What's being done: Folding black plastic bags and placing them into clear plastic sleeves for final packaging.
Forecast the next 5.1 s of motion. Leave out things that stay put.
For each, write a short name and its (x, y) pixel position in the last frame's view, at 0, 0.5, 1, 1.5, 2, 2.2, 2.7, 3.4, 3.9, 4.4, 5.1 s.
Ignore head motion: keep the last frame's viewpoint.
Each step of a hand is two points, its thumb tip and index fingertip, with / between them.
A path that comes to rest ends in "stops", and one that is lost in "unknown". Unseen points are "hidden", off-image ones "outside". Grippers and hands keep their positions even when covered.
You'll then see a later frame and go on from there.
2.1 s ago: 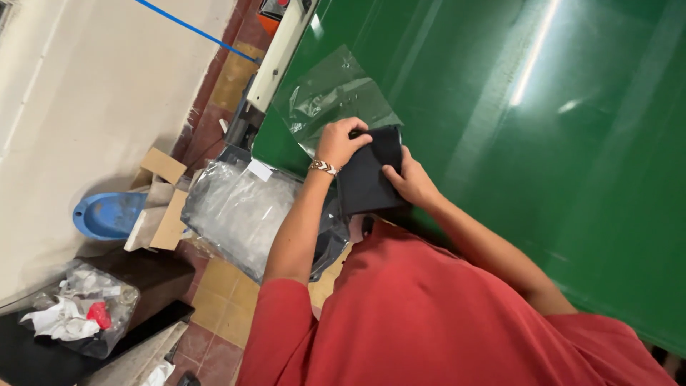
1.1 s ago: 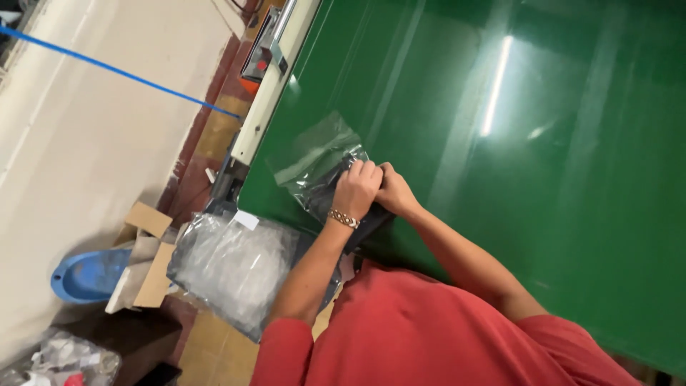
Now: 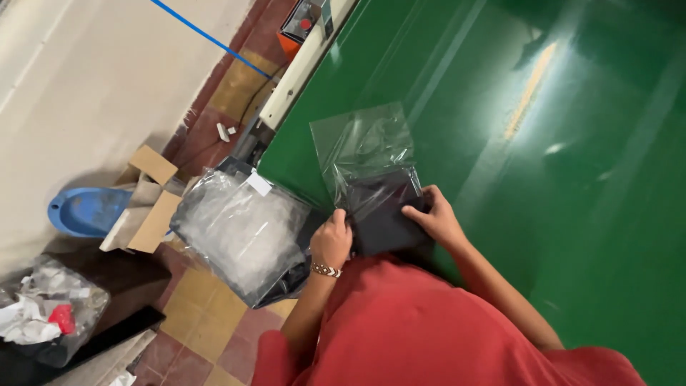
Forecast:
folded black plastic bags: (384, 210) (387, 213) (395, 223) (391, 159) (405, 157) (405, 157) (405, 157) (405, 157) (403, 158) (416, 157) (418, 163)
clear plastic sleeve: (367, 159) (365, 160) (389, 198) (389, 160) (416, 160) (429, 162) (420, 163) (420, 163) (419, 162) (434, 163) (427, 163)
small white paper label: (258, 183) (258, 183) (258, 183) (258, 183) hidden hidden hidden (441, 218) (457, 202) (425, 186) (390, 181)
left hand: (346, 222)/(341, 216) (345, 226)/(341, 229) (354, 248)/(350, 257) (320, 200)/(326, 219) (270, 197)/(267, 190) (269, 186)/(250, 174) (236, 186)/(238, 184) (438, 222)/(440, 217) (449, 211)/(435, 194) (448, 194)/(444, 199) (443, 157)/(442, 157)
right hand: (405, 206)/(417, 195) (418, 192)/(421, 194) (441, 229)/(443, 231) (469, 120)/(473, 128) (486, 154)/(487, 148) (504, 157)/(504, 152) (497, 168)/(492, 176) (463, 218)/(467, 203) (497, 212)/(501, 209) (470, 198)/(472, 194) (433, 163)/(422, 168)

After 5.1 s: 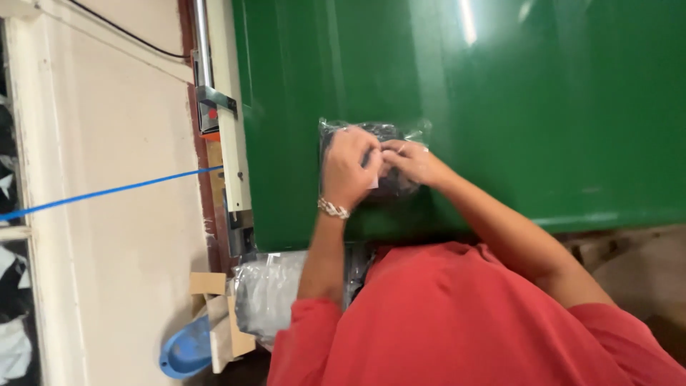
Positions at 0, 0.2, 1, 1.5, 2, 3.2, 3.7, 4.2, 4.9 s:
folded black plastic bags: (370, 163) (364, 165) (479, 177) outside outside outside outside hidden hidden
clear plastic sleeve: (375, 159) (375, 163) (490, 175) outside outside outside outside hidden hidden
small white paper label: (373, 180) (363, 175) hidden hidden outside hidden hidden hidden hidden
left hand: (378, 150)/(377, 152) (388, 140)/(375, 109) (537, 200)/(530, 197) outside outside outside outside (605, 358)/(604, 343) (429, 264)/(432, 259)
right hand: (380, 154)/(379, 162) (432, 152)/(403, 167) (472, 236)/(514, 182) outside outside outside outside outside (508, 225)/(512, 229)

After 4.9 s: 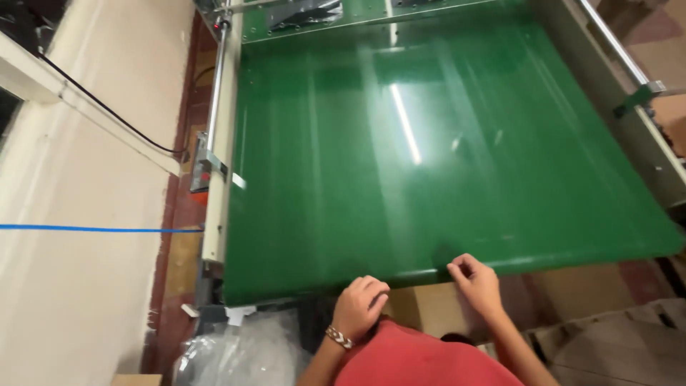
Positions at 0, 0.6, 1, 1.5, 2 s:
left hand: (387, 295)/(389, 292) (395, 279)/(396, 277) (435, 260)/(436, 262) (455, 258)/(455, 257) (453, 254)/(454, 254)
right hand: (452, 267)/(456, 272) (449, 243)/(454, 248) (474, 236)/(476, 238) (480, 232)/(486, 236) (477, 228)/(482, 231)

